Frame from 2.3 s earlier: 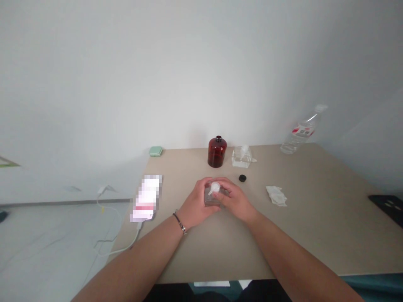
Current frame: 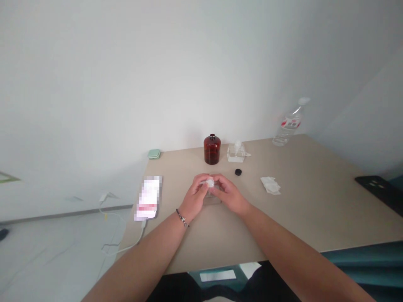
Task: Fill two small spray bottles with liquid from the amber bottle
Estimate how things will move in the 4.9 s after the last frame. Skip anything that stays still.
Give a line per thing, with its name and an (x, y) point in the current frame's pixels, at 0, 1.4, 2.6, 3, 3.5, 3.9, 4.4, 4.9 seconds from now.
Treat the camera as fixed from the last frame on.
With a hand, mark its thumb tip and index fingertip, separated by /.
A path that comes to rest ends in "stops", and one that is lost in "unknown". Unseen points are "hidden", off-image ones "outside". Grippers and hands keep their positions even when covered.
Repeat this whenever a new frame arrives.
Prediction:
right hand: (210, 188)/(208, 183) (213, 186)/(209, 178) (243, 159)/(245, 148) (213, 187)/(217, 180) (217, 184)/(215, 179) (216, 184)/(215, 177) (213, 188)/(213, 176) (210, 193)/(211, 178)

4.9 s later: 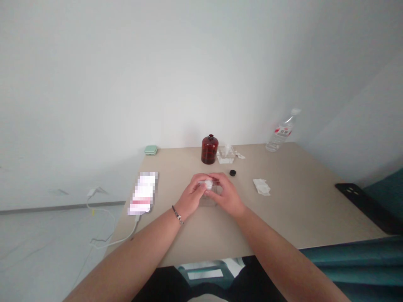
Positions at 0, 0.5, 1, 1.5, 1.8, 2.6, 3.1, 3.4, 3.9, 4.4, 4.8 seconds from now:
white pump head with tube: (208, 184) (209, 184) (208, 184) (209, 184) (208, 184) (210, 179) (209, 180) (218, 176) (242, 171) (242, 159) (240, 163)
left hand: (206, 184)/(210, 180) (205, 184)/(210, 180) (205, 184)/(209, 180) (205, 185)/(210, 180) (204, 183)/(204, 177) (214, 202)/(203, 176) (215, 201)/(203, 177) stops
right hand: (206, 190)/(207, 176) (207, 190)/(208, 176) (210, 189)/(207, 176) (212, 189)/(208, 176) (206, 188)/(209, 183) (212, 181)/(212, 178) (211, 182)/(212, 178) (219, 177)/(220, 173) (248, 171)/(245, 170) (245, 164)/(243, 158) (244, 166)/(241, 161)

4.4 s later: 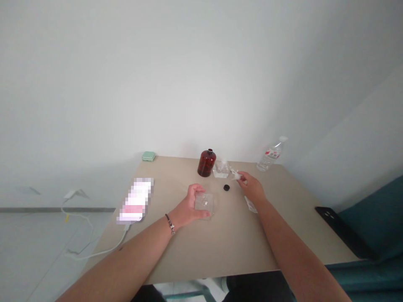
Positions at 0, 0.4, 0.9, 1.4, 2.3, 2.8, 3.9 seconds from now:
clear square bottle: (203, 205) (204, 204) (204, 205) (204, 205) (199, 197) (200, 199) (204, 200)
left hand: (210, 214)/(201, 190) (210, 213)/(202, 191) (210, 214)/(202, 190) (208, 219)/(199, 189) (202, 207)/(194, 183) (202, 209)/(195, 184) (203, 213)/(199, 185)
right hand: (238, 179)/(237, 174) (237, 182)/(234, 177) (253, 178)/(250, 175) (250, 188)/(246, 186) (251, 190)/(246, 188) (256, 204)/(250, 199) (200, 159)/(211, 153)

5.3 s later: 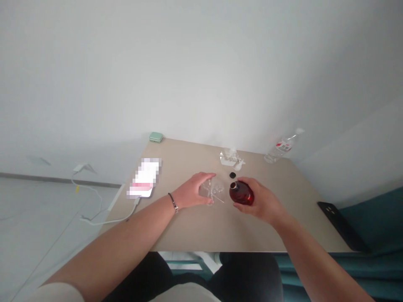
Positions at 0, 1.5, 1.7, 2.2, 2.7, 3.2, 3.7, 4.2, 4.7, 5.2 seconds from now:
right hand: (236, 202)/(237, 180) (236, 202)/(230, 183) stops

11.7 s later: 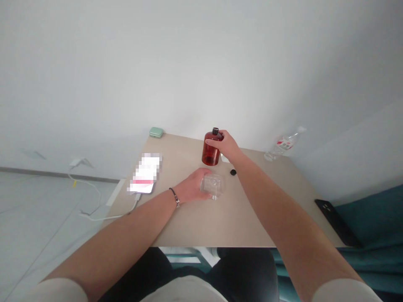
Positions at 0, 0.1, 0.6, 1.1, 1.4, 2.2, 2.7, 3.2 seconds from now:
white folded tissue: hidden hidden hidden (257, 189) (257, 189) (257, 188) (250, 187) (220, 176)
left hand: (211, 196)/(212, 175) (212, 197)/(213, 175) (211, 197)/(213, 175) (211, 196)/(212, 174) (213, 194)/(211, 173) (212, 194)/(210, 169) (213, 195)/(210, 168) (214, 196)/(208, 164)
right hand: (206, 141)/(214, 133) (205, 142)/(214, 135) (201, 151)/(211, 135) (269, 176)/(265, 178) (263, 181)/(259, 183) (260, 188)/(254, 182) (250, 185)/(243, 181) (220, 172)/(213, 176)

